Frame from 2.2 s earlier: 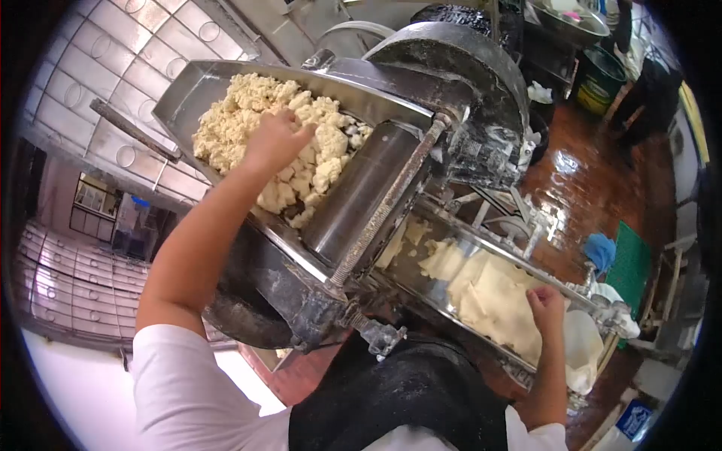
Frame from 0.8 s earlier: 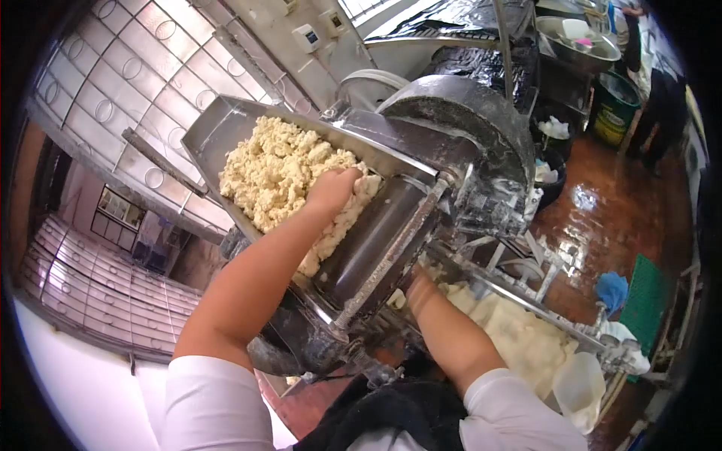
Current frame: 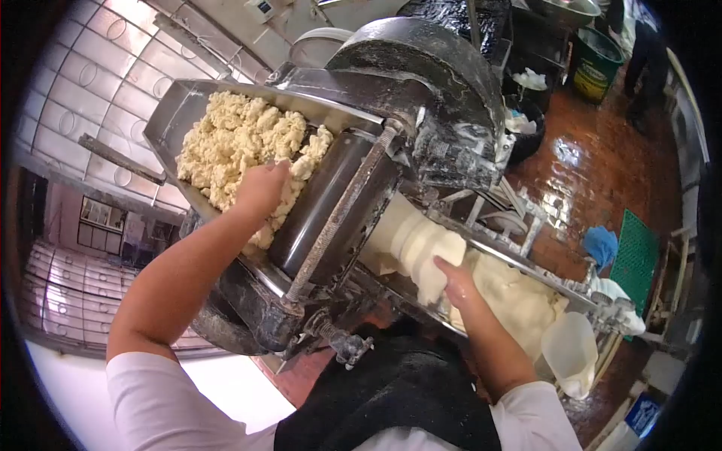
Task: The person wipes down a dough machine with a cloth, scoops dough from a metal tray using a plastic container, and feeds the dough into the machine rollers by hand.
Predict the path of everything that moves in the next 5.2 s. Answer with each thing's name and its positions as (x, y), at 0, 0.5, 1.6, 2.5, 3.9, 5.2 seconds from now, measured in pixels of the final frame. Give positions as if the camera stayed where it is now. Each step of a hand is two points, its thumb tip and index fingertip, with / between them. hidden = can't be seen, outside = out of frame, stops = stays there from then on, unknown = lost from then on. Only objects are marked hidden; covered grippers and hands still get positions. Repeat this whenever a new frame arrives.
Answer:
crumbly dough pieces: (246, 152) (235, 153) (246, 165) (238, 161) (239, 155) (271, 165)
flattened dough sheet: (420, 248) (441, 253) (457, 288) (457, 288) (403, 259) (452, 288)
left hand: (283, 161)/(286, 182) (302, 170)/(301, 168) (268, 155)/(252, 149) (277, 207)/(274, 209) (297, 183)/(284, 193) (257, 123)/(245, 123)
right hand: (438, 259)/(435, 254) (486, 288)/(485, 283) (539, 288)/(543, 287) (422, 242)/(413, 245) (430, 248)/(424, 239) (533, 309)/(548, 300)

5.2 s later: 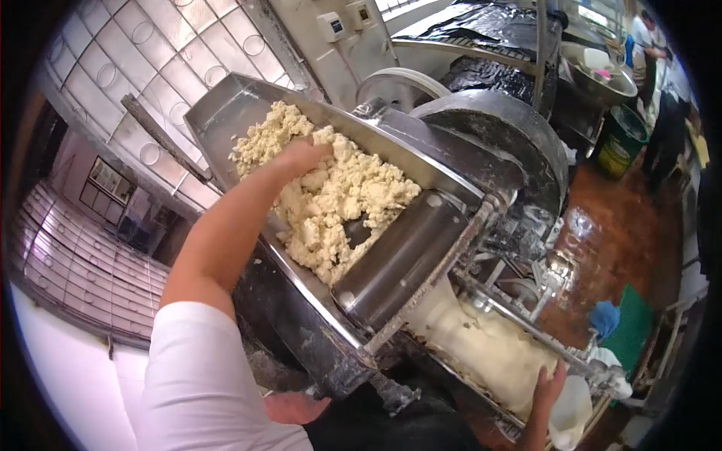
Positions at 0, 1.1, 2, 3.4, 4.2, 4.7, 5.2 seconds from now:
crumbly dough pieces: (333, 197) (320, 184) (338, 209) (330, 188) (347, 211) (323, 195) (342, 199)
flattened dough sheet: (485, 347) (514, 366) (514, 366) (514, 366) (514, 366) (514, 366) (483, 321)
left hand: (332, 151)/(311, 145) (398, 186)/(379, 201) (368, 155)/(325, 138) (402, 195)/(384, 212) (372, 152)/(350, 155) (399, 199)/(390, 206) (320, 158)/(301, 162)
right hand: (543, 371)/(557, 364) (498, 337)/(500, 331) (421, 237)/(398, 231) (519, 335)/(521, 330) (416, 242)/(393, 238) (426, 266)/(416, 262) (475, 318)/(474, 309)

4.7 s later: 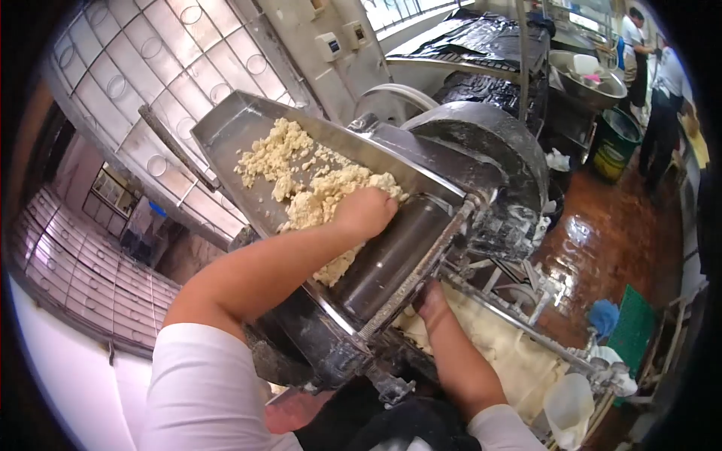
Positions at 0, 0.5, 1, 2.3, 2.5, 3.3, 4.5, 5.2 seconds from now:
crumbly dough pieces: (322, 201) (337, 207) (331, 193) (352, 204) (353, 200) (357, 221) (340, 218) (353, 220)
flattened dough sheet: (502, 352) (470, 309) (470, 327) (506, 347) (506, 347) (506, 347) (506, 347) (473, 339)
left hand: (390, 203)/(382, 211) (318, 169)/(302, 174) (391, 186)/(382, 190) (351, 247)/(338, 257) (355, 247)/(352, 254) (298, 123)/(289, 125) (323, 158)/(312, 172) (362, 173)/(348, 190)
right hand: (420, 271)/(411, 267) (469, 318)/(468, 310) (499, 346)/(497, 344) unknown

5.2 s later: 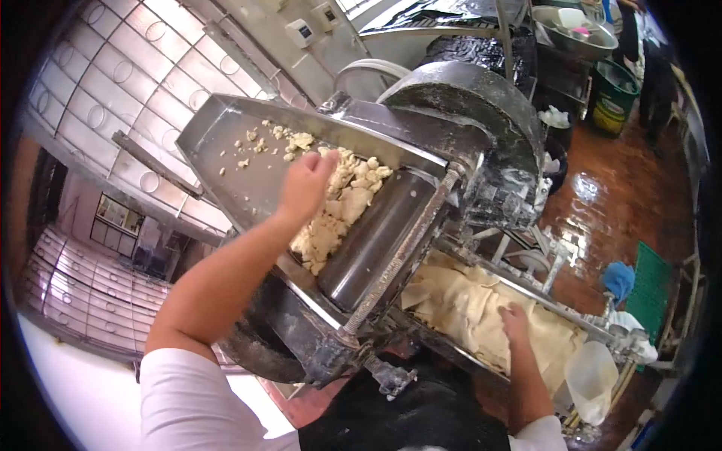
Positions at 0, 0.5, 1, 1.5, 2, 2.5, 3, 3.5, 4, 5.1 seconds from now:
crumbly dough pieces: (338, 205) (331, 205) (333, 211) (352, 214) (352, 215) (343, 231) (371, 199) hidden hidden hidden
flattened dough sheet: (483, 316) (504, 317) (504, 317) (504, 317) (504, 317) (504, 317) (504, 317) (435, 284) (479, 322) (477, 360)
left hand: (334, 155)/(325, 175) (318, 135)/(306, 132) (287, 180)/(274, 196) (360, 170)/(355, 179) (298, 190)/(288, 190) (375, 174)/(371, 192) (215, 148)/(221, 170) (195, 347)/(204, 354) (305, 400)/(306, 403) (357, 445)/(358, 447)
right hand: (501, 309)/(508, 305) (468, 298)/(464, 295) (411, 226)/(381, 230) (428, 237)/(394, 241) (409, 234)/(388, 235) (424, 238)/(404, 242) (441, 230)/(404, 231) (438, 272)/(432, 273) (487, 310)/(489, 311) (585, 413)/(588, 404)

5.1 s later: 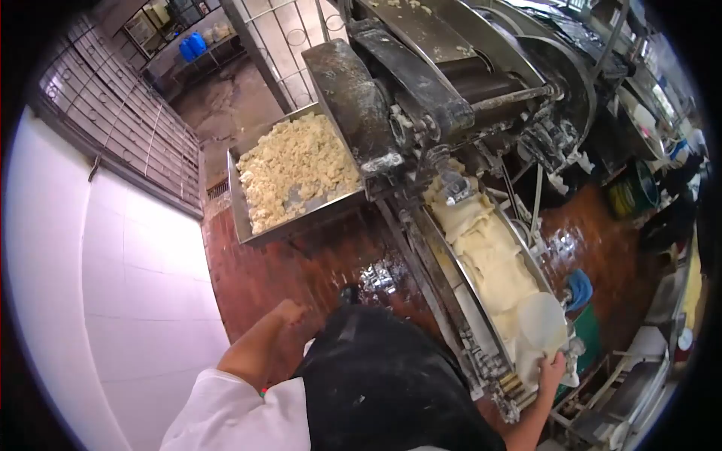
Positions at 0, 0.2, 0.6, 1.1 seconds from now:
white plastic scoop container: (541, 335) (503, 331) (382, 299) (317, 210)
left hand: (309, 310)/(306, 315) (295, 298)/(293, 304) (251, 308)/(253, 311) (235, 238)/(238, 245)
right hand: (544, 359)/(548, 351) (514, 353)/(515, 347) (378, 299)/(384, 307) (299, 190)/(311, 201)

